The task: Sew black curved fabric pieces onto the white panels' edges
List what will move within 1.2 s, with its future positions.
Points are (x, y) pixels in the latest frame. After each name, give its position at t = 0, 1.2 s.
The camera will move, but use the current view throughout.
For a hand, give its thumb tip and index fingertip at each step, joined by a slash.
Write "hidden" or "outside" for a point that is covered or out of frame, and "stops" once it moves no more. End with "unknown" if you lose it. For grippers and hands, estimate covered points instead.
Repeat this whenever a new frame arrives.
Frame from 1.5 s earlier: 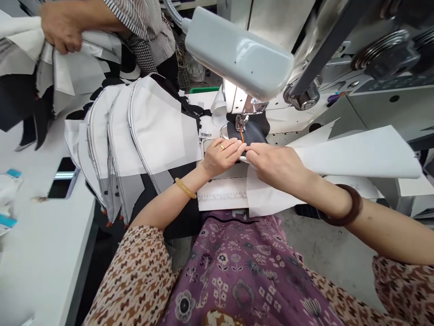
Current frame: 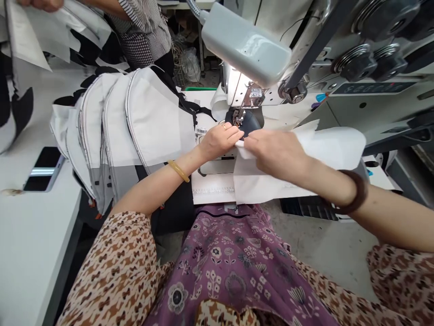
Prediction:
black and white fabric panel with orange piping: (271, 163) (260, 149)
right hand: (262, 148)/(254, 152) (264, 130)/(258, 131)

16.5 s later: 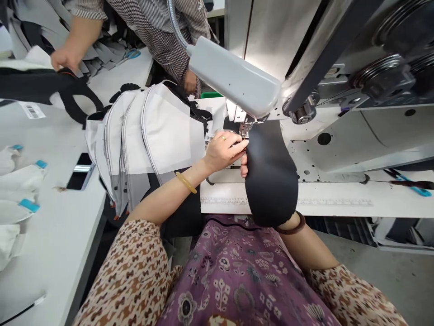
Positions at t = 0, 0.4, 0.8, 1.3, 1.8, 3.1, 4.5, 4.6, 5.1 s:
black and white fabric panel with orange piping: (266, 163) (260, 154) (265, 153) (265, 151) (265, 148) (268, 137) stops
black and white fabric panel with orange piping: (174, 136) (174, 136) (174, 136) (174, 136) (174, 136) (191, 189) (212, 216) (212, 216) (225, 204)
left hand: (243, 148)/(246, 144) (241, 148)/(244, 147) (242, 149)/(246, 145) (245, 148)/(246, 150) (240, 152)/(244, 151) (179, 172)/(187, 160) (194, 177)/(195, 180) (196, 172)/(198, 176) (215, 154)/(215, 159)
right hand: (266, 156)/(248, 161) (274, 169)/(274, 160) (274, 153)/(275, 150) (276, 147)/(276, 145) (272, 139)/(272, 136) (232, 198)/(227, 192) (201, 180)/(207, 177) (204, 179)/(212, 177) (222, 169)/(231, 169)

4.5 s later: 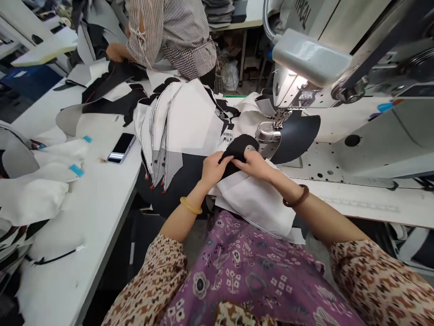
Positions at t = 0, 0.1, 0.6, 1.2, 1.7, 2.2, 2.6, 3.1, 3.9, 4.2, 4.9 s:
black and white fabric panel with orange piping: (250, 186) (252, 184) (267, 173) (275, 161) (283, 160) (294, 158) (295, 156) (296, 156) (301, 165) (308, 173) (313, 159)
left hand: (229, 156)/(228, 161) (232, 151)/(231, 157) (254, 136)/(251, 142) (261, 135)/(266, 134) (260, 137)/(272, 135) (268, 138)/(277, 133) (275, 142)/(280, 132) (274, 147)/(283, 135) (276, 144)/(280, 134) (273, 142)/(278, 135) (278, 142)/(272, 145)
right hand: (234, 161)/(238, 160) (238, 159)/(244, 160) (257, 151)/(265, 152) (270, 136)/(274, 145) (291, 129)/(295, 146) (293, 118)/(294, 131) (289, 119)/(290, 127) (286, 120)/(287, 127) (270, 173)/(291, 172) (278, 171)/(278, 172) (305, 166)/(284, 160)

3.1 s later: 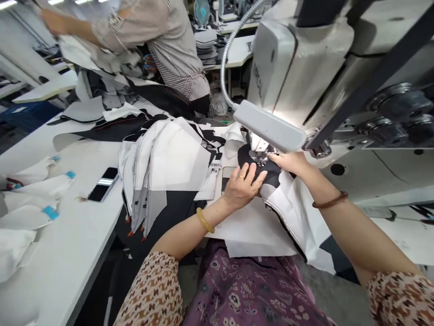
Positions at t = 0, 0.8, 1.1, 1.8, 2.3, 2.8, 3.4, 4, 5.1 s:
black and white fabric panel with orange piping: (281, 199) (286, 209) (293, 216) (292, 203) (305, 201) (302, 194) (296, 201) (295, 190) (295, 197)
left hand: (260, 185)/(266, 173) (261, 182)/(264, 171) (257, 180)/(261, 173) (262, 180)/(257, 182) (260, 184)/(265, 182) (259, 177)/(264, 176) (265, 178)/(260, 176) (258, 175)/(262, 171) (256, 172)/(262, 171)
right hand: (269, 155)/(271, 161) (256, 218)/(279, 217) (265, 213)/(265, 215) (293, 209)/(270, 203) (294, 206)/(273, 201) (295, 193)/(281, 196) (288, 182)/(278, 183) (281, 180)/(278, 187) (275, 182)/(269, 185)

